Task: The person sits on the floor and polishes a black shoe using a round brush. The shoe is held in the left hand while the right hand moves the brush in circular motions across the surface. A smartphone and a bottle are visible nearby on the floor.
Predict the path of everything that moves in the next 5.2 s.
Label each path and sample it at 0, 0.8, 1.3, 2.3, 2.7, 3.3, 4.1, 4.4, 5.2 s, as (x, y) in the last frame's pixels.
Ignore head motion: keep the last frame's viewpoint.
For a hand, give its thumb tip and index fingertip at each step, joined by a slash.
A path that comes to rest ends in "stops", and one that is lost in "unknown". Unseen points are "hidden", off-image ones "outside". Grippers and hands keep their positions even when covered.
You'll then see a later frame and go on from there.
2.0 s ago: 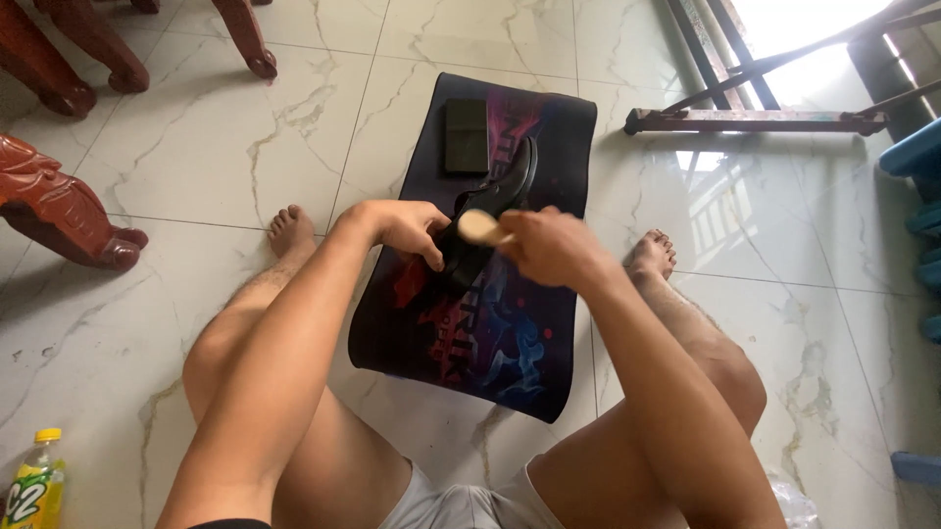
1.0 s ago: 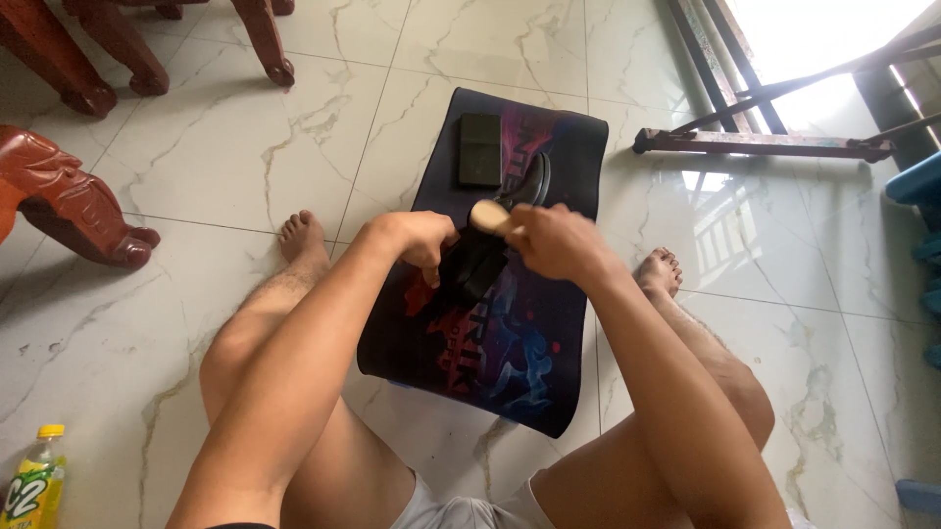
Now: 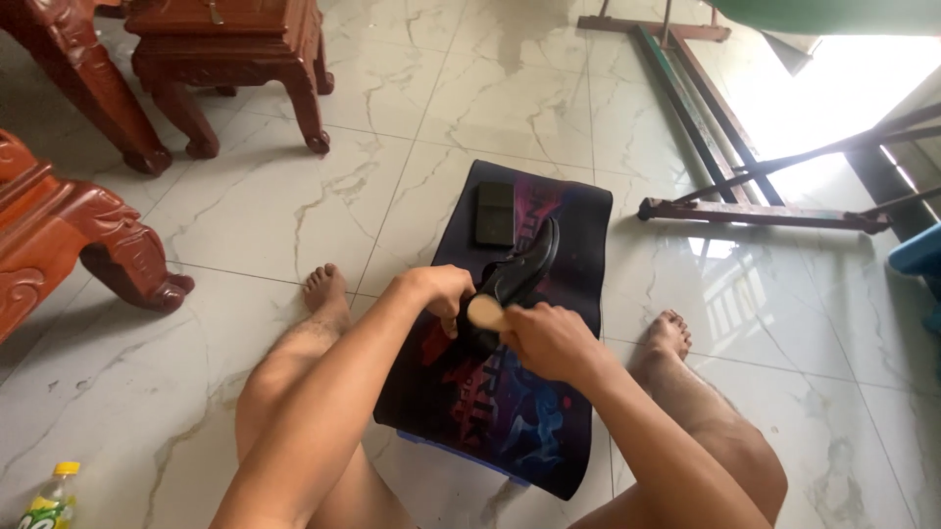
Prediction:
black leather shoe: (510, 282) (504, 288) (505, 290) (502, 294) (498, 302) (499, 301) (500, 301) (505, 299) (497, 299)
round wooden shoe brush: (488, 313) (469, 347) (476, 323) (486, 299) (507, 281) (506, 280) (530, 273) (508, 296) (528, 270)
left hand: (451, 343)/(455, 321) (446, 342)/(447, 322) (448, 343)/(457, 324) (471, 354)/(482, 313) (479, 335)/(465, 310) (473, 330)/(465, 295) stops
right hand: (515, 335)/(519, 333) (492, 335)/(493, 336) (480, 318)/(508, 309) (491, 295)/(524, 292) (492, 276)/(541, 299) (502, 295)/(528, 313) (527, 291)/(557, 307) (513, 310)/(538, 330) (532, 295)/(555, 302)

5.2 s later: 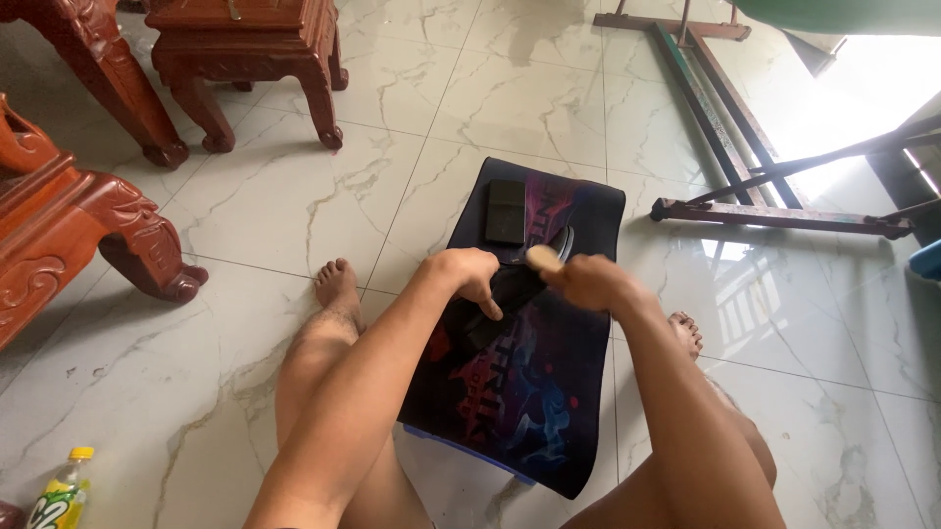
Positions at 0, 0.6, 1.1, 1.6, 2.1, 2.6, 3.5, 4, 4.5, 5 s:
round wooden shoe brush: (545, 262) (523, 273) (549, 258) (531, 259) (527, 277) (560, 258) (537, 271) (547, 263) (511, 289) (543, 258)
left hand: (496, 321)/(477, 291) (497, 316)/(472, 293) (497, 320)/(469, 293) (500, 317)/(470, 293) (501, 316)/(472, 293) (498, 317)/(472, 292) (500, 319)/(479, 286) (498, 320)/(479, 290) (499, 319)/(486, 293) (500, 316)/(497, 280)
right hand: (550, 287)/(573, 295) (527, 295)/(550, 315) (544, 279)/(573, 290) (517, 274)/(553, 297) (536, 306)/(562, 327) (557, 279)/(583, 299) (551, 306)/(560, 317) (556, 291)/(565, 302) (526, 315)/(542, 336) (538, 269)/(567, 291)

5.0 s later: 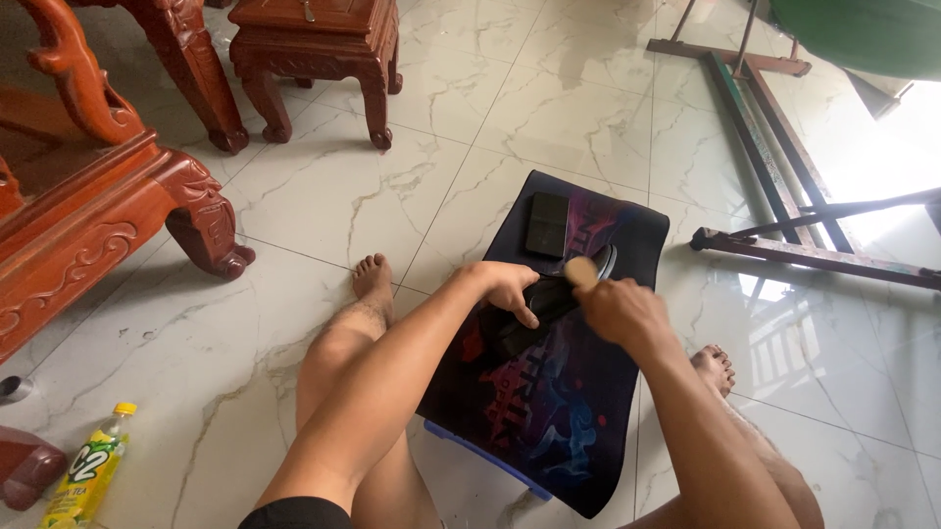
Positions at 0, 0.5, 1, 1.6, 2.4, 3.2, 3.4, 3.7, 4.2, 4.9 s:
black leather shoe: (550, 303) (549, 302) (553, 303) (549, 306) (536, 316) stops
round wooden shoe brush: (582, 275) (542, 305) (592, 278) (544, 310) (545, 307) (532, 318) (590, 290) (566, 302) (598, 284) (563, 302)
left hand: (532, 328)/(531, 292) (531, 333)/(525, 305) (532, 330)/(524, 301) (532, 338)/(522, 306) (511, 343)/(510, 306) (509, 345)/(507, 313) (510, 348)/(507, 311) (509, 348)/(507, 314) (510, 349)/(503, 318) (508, 347)/(505, 309)
right hand: (577, 285)/(602, 310) (552, 334)/(564, 352) (592, 304)/(612, 318) (546, 327)/(567, 354) (550, 331)/(576, 356) (537, 341)/(564, 368) (582, 310)/(612, 331) (572, 320)/(592, 344) (599, 303)/(620, 322) (573, 336)/(576, 354)

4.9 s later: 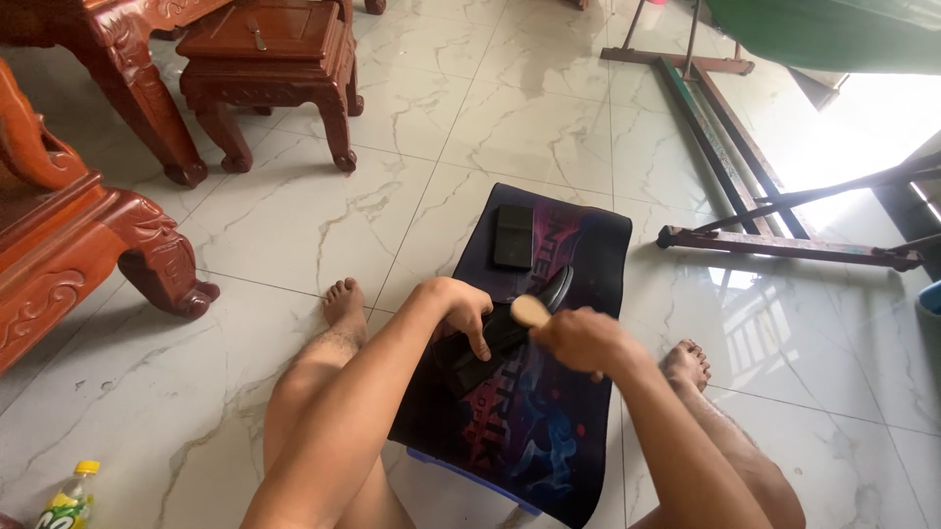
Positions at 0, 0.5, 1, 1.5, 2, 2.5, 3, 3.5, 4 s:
round wooden shoe brush: (531, 313) (556, 294) (510, 332) (542, 309) (538, 302) (513, 328) (568, 283) (557, 289) (560, 292)
left hand: (481, 363)/(477, 323) (483, 366)/(480, 326) (483, 360)/(483, 329) (485, 363)/(486, 313) (485, 361)/(483, 316) (486, 368)/(485, 322) (486, 371)/(484, 318) (487, 374)/(485, 322) (490, 383)/(482, 336)
right hand: (542, 346)/(549, 363) (558, 318)/(582, 335) (515, 353)/(535, 368) (543, 325)/(569, 344) (543, 329)/(562, 346) (520, 354)/(552, 377) (568, 308)/(582, 322) (556, 304)/(549, 282) (563, 300)/(545, 289)

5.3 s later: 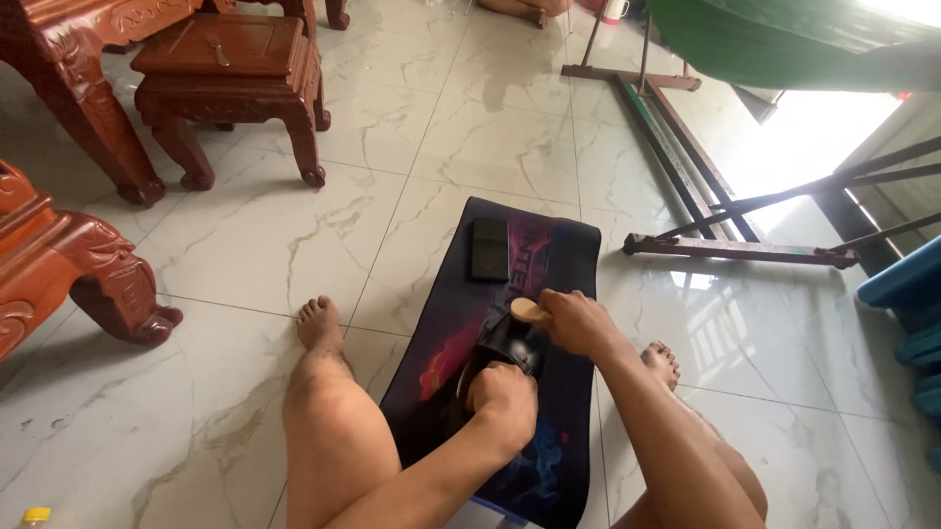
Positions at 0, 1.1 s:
black leather shoe: (504, 353) (495, 370)
round wooden shoe brush: (528, 312) (497, 320)
left hand: (508, 399)/(496, 390) (517, 401)/(519, 411)
right hand: (548, 321)/(549, 313) (506, 322)/(511, 321)

